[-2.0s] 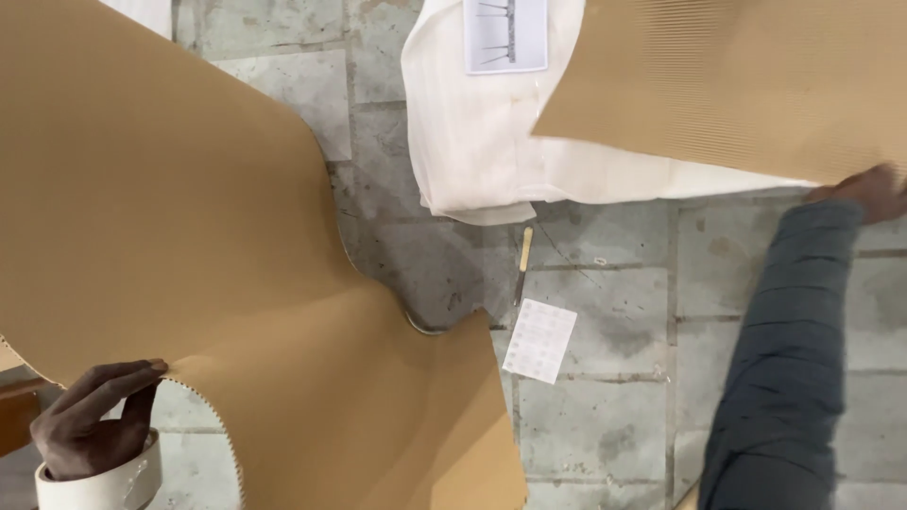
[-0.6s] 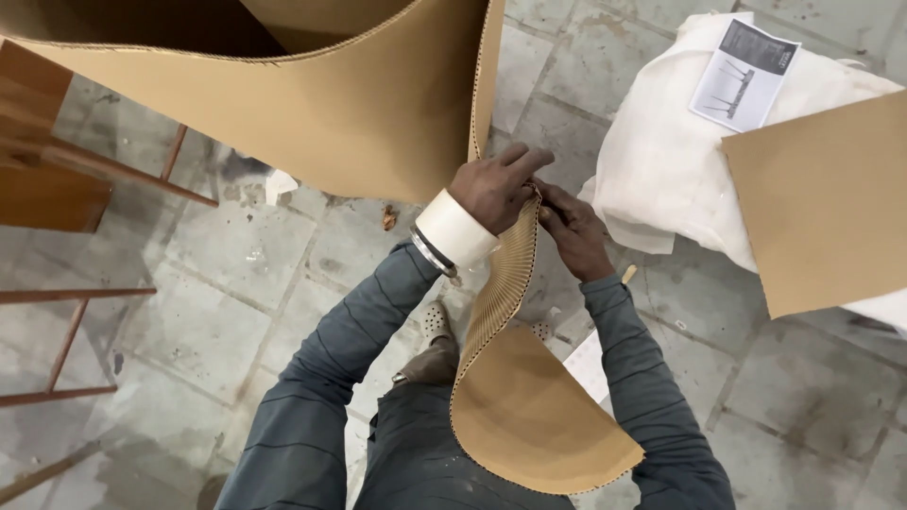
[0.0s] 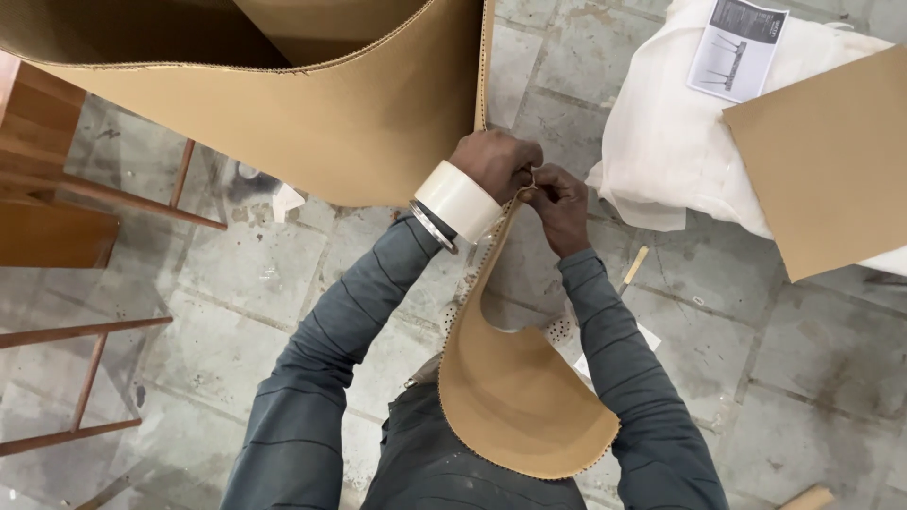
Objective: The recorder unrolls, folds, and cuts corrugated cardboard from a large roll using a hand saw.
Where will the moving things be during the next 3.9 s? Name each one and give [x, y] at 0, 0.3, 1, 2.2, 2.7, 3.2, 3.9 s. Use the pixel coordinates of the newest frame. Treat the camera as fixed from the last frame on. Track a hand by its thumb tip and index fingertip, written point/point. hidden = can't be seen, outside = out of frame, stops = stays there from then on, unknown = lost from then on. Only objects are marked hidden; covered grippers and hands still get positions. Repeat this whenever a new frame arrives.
long corrugated cardboard sheet: [496, 297] [464, 286] [413, 197] [385, 196] [337, 221] [370, 165] [528, 168]
left hand: [529, 170]/[528, 161] [534, 179]/[531, 156] [504, 176]/[500, 168] unknown
right hand: [522, 189]/[526, 180] [525, 168]/[531, 170] [500, 175]/[510, 167] [559, 297]/[554, 285] [577, 299]/[567, 290] [592, 258]/[592, 239] [603, 281]/[614, 271]

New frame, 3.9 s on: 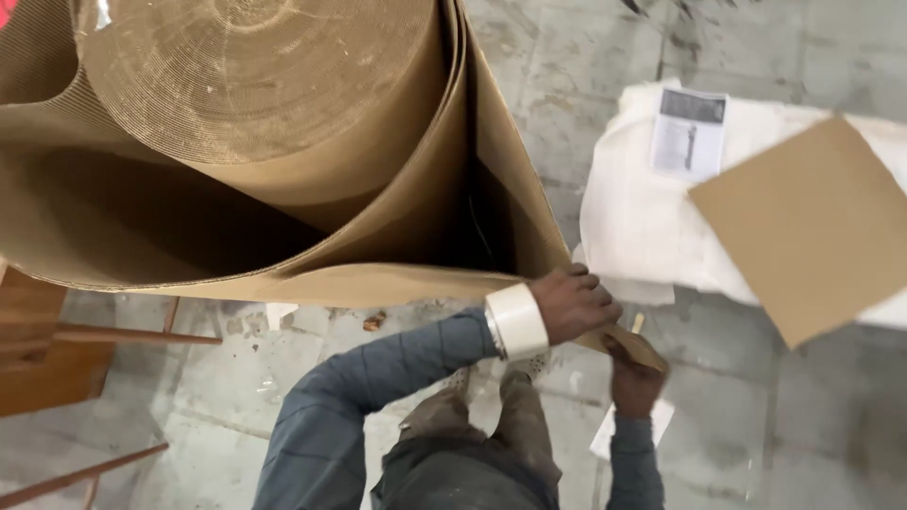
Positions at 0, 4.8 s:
large corrugated cardboard roll: [255, 85] [348, 47]
left hand: [595, 320]/[614, 307] [315, 175]/[325, 148]

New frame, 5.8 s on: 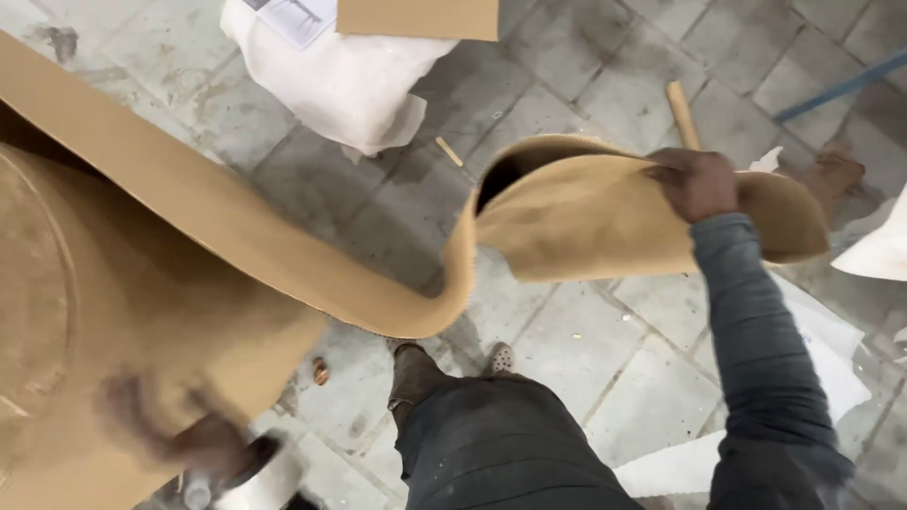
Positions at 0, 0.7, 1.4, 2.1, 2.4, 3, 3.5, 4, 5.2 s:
long corrugated cardboard sheet: [581, 220] [603, 255] [611, 249] [598, 252] [594, 254] [598, 252] [578, 262] [559, 262] [548, 264]
left hand: [233, 370]/[185, 353] [575, 223]/[568, 212] [537, 209]/[520, 202] [532, 206]/[512, 204] [531, 205]/[514, 202] [531, 206]/[513, 203] [520, 203]/[513, 200] [507, 204]/[501, 203] [489, 189]/[477, 196]
right hand: [650, 176]/[656, 163] [618, 219]/[615, 210] [657, 223]/[655, 185] [663, 239]/[658, 203] [666, 233]/[656, 209] [658, 227]/[653, 194] [552, 198]/[554, 189] [528, 203]/[524, 193] [511, 192]/[512, 191]

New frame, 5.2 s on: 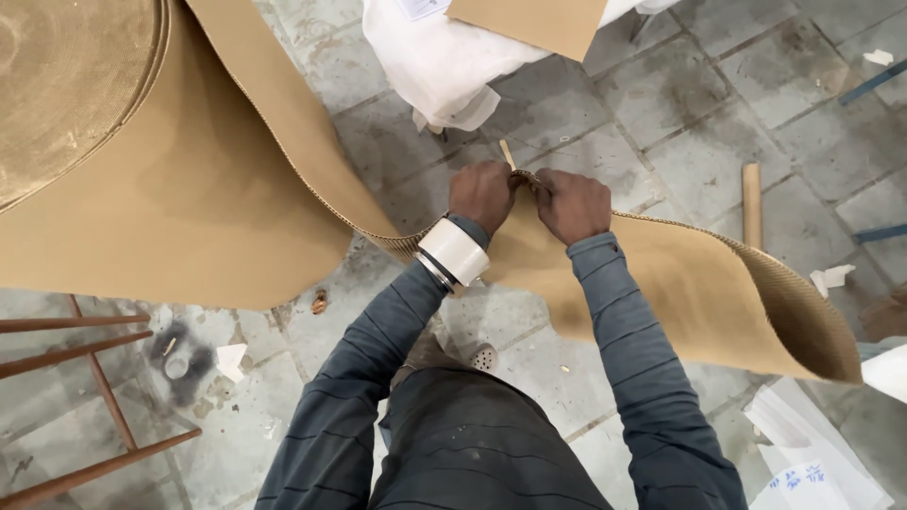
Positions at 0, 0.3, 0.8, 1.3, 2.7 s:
long corrugated cardboard sheet: [553, 262] [533, 265] [525, 285] [500, 296] [533, 230]
left hand: [520, 175]/[507, 179] [528, 168]/[515, 173] [546, 163]/[534, 164] [512, 188]/[509, 184] [450, 188]/[444, 173]
right hand: [539, 182]/[540, 183] [534, 185]/[536, 183] [512, 191]/[508, 179] [519, 189]/[529, 123] [678, 277]/[686, 272]

